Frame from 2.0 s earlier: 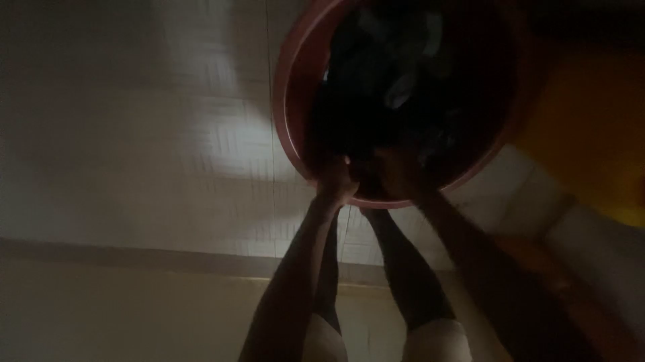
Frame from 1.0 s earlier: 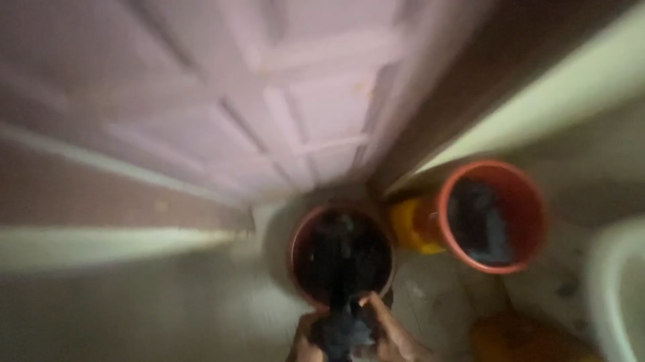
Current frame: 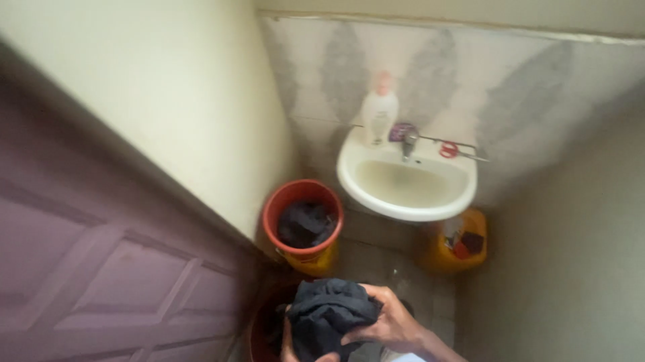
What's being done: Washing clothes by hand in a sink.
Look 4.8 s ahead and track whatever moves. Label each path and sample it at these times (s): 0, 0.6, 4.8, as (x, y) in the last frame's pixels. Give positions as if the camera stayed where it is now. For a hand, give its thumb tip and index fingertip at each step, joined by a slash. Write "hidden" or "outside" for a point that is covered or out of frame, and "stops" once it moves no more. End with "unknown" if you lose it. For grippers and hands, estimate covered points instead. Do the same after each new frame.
black garment: (329, 316) (415, 285) (491, 69)
left hand: outside/(322, 326) (399, 302)/(377, 279) (389, 20)/(406, 3)
right hand: (345, 344)/(335, 302) (455, 285)/(449, 278) outside

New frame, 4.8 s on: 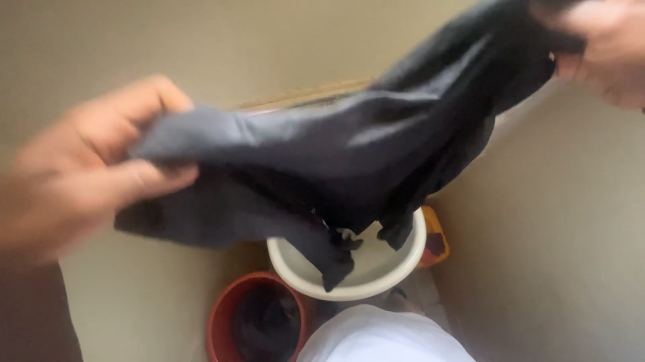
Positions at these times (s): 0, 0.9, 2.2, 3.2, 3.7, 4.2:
black garment: (348, 166) (356, 184) (355, 263) (355, 276) (359, 284) (355, 279)
left hand: (170, 161)/(188, 128) (213, 217)/(211, 201) (349, 279)/(346, 268) (352, 281)/(340, 263) (352, 278)/(343, 270) (343, 277)/(342, 265)
right hand: (577, 20)/(563, 42) (510, 112)/(509, 112) (376, 279)/(371, 266) (371, 268)/(371, 252) (371, 284)/(371, 267) (372, 265)/(372, 259)

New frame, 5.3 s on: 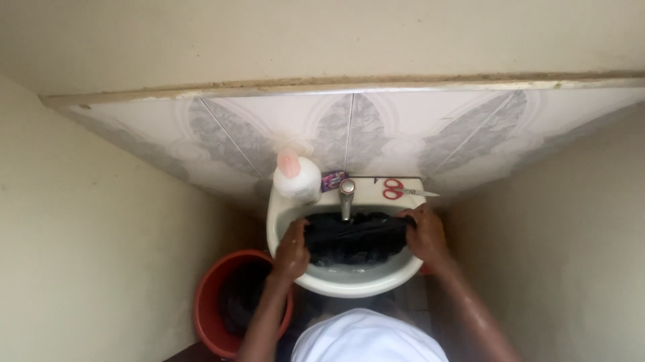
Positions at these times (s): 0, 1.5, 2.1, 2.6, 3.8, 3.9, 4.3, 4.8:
black garment: (355, 239) (349, 260) (347, 247) (353, 248) (357, 246) (355, 248) (355, 265) (356, 266)
left hand: (303, 246)/(307, 224) (343, 262)/(338, 255) (325, 240)/(325, 229) (294, 246)/(307, 232) (351, 237)/(338, 243) (350, 237)/(339, 242) (345, 255)/(345, 250) (345, 257)/(343, 254)
right hand: (407, 228)/(398, 217) (363, 257)/(369, 235) (377, 237)/(376, 220) (418, 238)/(399, 228) (368, 238)/(379, 225) (370, 242)/(379, 225) (370, 264)/(378, 242) (369, 260)/(377, 239)

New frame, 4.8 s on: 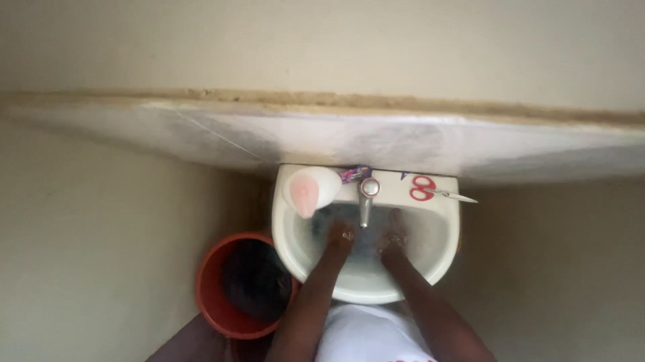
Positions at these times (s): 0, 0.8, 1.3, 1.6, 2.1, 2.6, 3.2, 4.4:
black garment: (363, 237) (381, 240) (442, 281) (426, 290) (372, 230) (359, 229) (359, 249) (364, 248)
left hand: (352, 228)/(350, 224) (335, 253)/(326, 227) (314, 307)/(342, 283) (323, 310)/(322, 287) (344, 241)/(346, 228) (346, 220)/(341, 210) (353, 232)/(349, 224) (339, 252)/(332, 241)
right hand: (378, 231)/(387, 209) (432, 234)/(435, 223) (576, 249)/(577, 244) (563, 259)/(553, 242) (418, 237)/(400, 215) (368, 229)/(379, 211) (375, 248)/(389, 226) (406, 248)/(396, 234)

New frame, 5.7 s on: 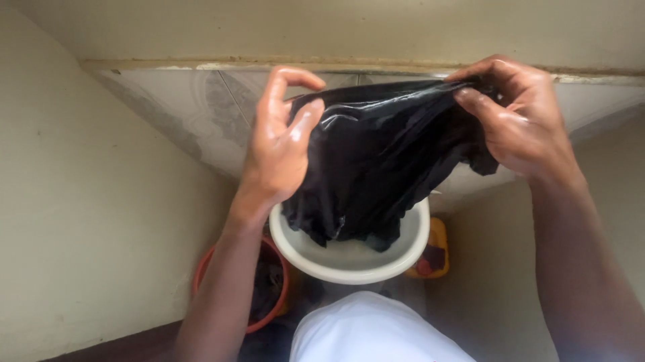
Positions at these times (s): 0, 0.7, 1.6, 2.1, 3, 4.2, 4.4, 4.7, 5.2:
black garment: (378, 156) (398, 157) (445, 161) (371, 213) (371, 200) (373, 250) (372, 247) (364, 254) (367, 260)
left hand: (323, 104)/(320, 89) (383, 144)/(356, 72) (357, 180)/(362, 171) (369, 201)/(371, 185) (384, 195)/(378, 173) (331, 213)/(318, 213) (319, 221)/(306, 226) (312, 224)/(310, 222) (333, 234)/(324, 196)
right hand: (457, 93)/(448, 85) (415, 135)/(411, 110) (537, 145)/(556, 126) (402, 218)/(393, 211) (353, 226)/(374, 188) (350, 254)/(345, 235) (332, 255)/(328, 228) (337, 244)/(330, 222) (349, 224)/(347, 240)

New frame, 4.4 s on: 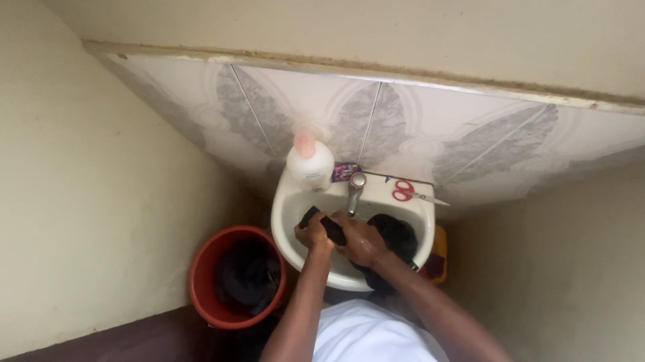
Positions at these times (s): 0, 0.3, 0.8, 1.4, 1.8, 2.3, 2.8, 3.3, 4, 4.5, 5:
black garment: (375, 243) (366, 250) (371, 257) (373, 258) (372, 245) (370, 244) (379, 245) (374, 254) (388, 233) (375, 252) (361, 237)
left hand: (323, 211)/(309, 215) (317, 214)/(314, 212) (341, 229)/(335, 189) (312, 206)/(318, 214) (310, 205)/(314, 213) (334, 214)/(328, 190) (348, 201)/(346, 173) (319, 203)/(320, 210) (337, 219)/(336, 223) (345, 208)/(339, 205) (329, 178)/(327, 184)
right hand: (335, 248)/(333, 221) (340, 237)/(335, 215) (354, 218)/(351, 235) (339, 253)/(343, 250) (326, 247)/(335, 225) (346, 217)/(347, 226) (356, 211)/(352, 233) (338, 250)/(336, 240) (347, 251)/(350, 249) (360, 244)/(358, 227) (352, 242)/(354, 214)

